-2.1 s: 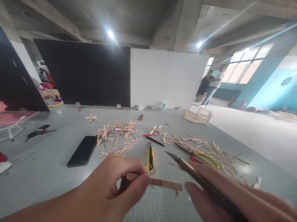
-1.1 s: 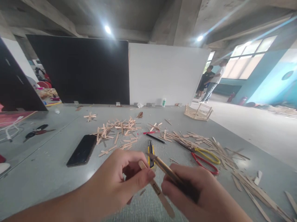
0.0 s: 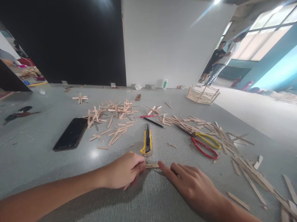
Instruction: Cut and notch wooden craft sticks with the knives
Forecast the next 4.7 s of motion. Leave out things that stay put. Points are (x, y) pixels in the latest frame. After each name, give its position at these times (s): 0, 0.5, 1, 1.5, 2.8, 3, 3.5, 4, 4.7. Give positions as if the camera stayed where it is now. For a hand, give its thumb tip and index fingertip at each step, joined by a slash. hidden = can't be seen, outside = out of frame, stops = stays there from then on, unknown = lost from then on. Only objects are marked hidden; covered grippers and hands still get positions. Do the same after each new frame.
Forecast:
slim gold craft knife: (169, 173) (169, 174) (167, 175) (165, 167) (166, 168) (166, 168) hidden hidden (164, 166)
right hand: (175, 174)/(160, 163) (175, 176)/(158, 164) (171, 176)/(157, 170) (171, 163)/(158, 161) unknown

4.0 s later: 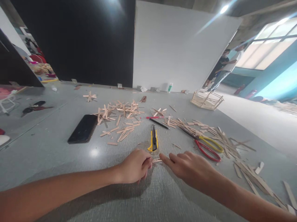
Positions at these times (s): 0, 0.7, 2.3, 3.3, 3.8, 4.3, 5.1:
wooden craft stick with marked slot: (155, 160) (156, 161) (154, 156) (155, 151) (155, 153) (154, 148) (157, 159)
left hand: (154, 161)/(148, 170) (153, 162)/(146, 172) (157, 157)/(150, 168) (152, 150)/(151, 166) (152, 150)/(151, 165) (151, 149)/(150, 161) (159, 161)/(158, 168)
right hand: (173, 161)/(163, 160) (173, 162)/(162, 159) (175, 168)/(167, 156) unknown

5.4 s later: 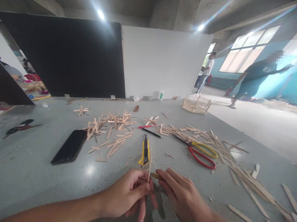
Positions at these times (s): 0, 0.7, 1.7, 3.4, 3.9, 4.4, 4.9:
wooden craft stick with marked slot: (149, 174) (152, 174) (152, 174) hidden (149, 173) (146, 167) (151, 173)
slim gold craft knife: (164, 180) (166, 184) (162, 189) (161, 185) (161, 184) (161, 202) (159, 210)
left hand: (157, 181)/(154, 192) (156, 180)/(151, 198) (154, 183)/(151, 201) unknown
right hand: (163, 180)/(155, 178) (161, 182)/(164, 191) (152, 185)/(155, 202) (154, 182)/(160, 194) (150, 181)/(158, 196) (155, 192)/(157, 208) (160, 207)/(155, 194)

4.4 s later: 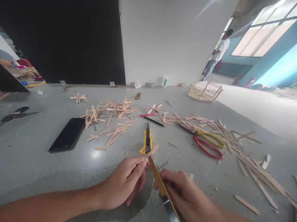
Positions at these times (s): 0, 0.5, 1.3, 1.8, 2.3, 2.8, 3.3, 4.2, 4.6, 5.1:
wooden craft stick with marked slot: (148, 156) (153, 162) (152, 162) (154, 163) (147, 157) (147, 154) stops
slim gold craft knife: (163, 191) (161, 198) (179, 164) (183, 169) (165, 184) (173, 156) (170, 153) (168, 183) (174, 165) (174, 167)
left hand: (149, 161)/(147, 180) (151, 165)/(147, 184) (149, 164)/(148, 180) (149, 163)/(150, 180) (147, 159)/(146, 175) (144, 157)/(144, 172) (142, 154)/(144, 167) stops
right hand: (157, 182)/(158, 196) (162, 195)/(157, 183) (174, 149)/(169, 157) (173, 166)/(171, 161) (169, 202)/(160, 193) (174, 155)/(170, 157) (175, 152)/(170, 158) (175, 196)/(172, 199) (182, 164)/(182, 178) (184, 175)/(181, 188)

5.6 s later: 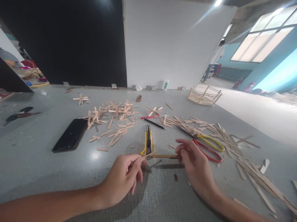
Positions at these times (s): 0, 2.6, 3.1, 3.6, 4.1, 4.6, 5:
wooden craft stick with marked slot: (146, 157) hidden hidden (163, 183) (150, 169) (147, 164) (148, 174)
slim gold craft knife: (174, 157) (169, 170) (169, 169) (169, 169) (171, 157) (170, 157) (179, 163)
right hand: (182, 150)/(176, 146) (167, 165)/(164, 171) (167, 164)/(164, 170) (167, 165)/(164, 171) (172, 155)/(167, 152) (173, 156)/(167, 157) (183, 163)/(171, 158)

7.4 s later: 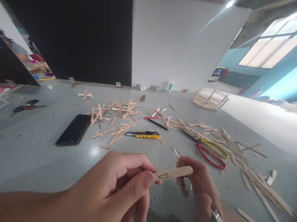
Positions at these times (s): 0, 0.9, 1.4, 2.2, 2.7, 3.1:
wooden craft stick with marked slot: (164, 176) (151, 184) stops
slim gold craft knife: (197, 190) (188, 201) (184, 203) (180, 216) (181, 216) (176, 215)
left hand: (165, 171)/(157, 197) (151, 180)/(141, 191) (150, 185)/(138, 189) (147, 184)/(137, 189) stops
right hand: (208, 197)/(182, 160) (164, 190)/(159, 190) (164, 196)/(158, 197) (168, 202)/(162, 210) (164, 206)/(162, 212) (163, 209)/outside

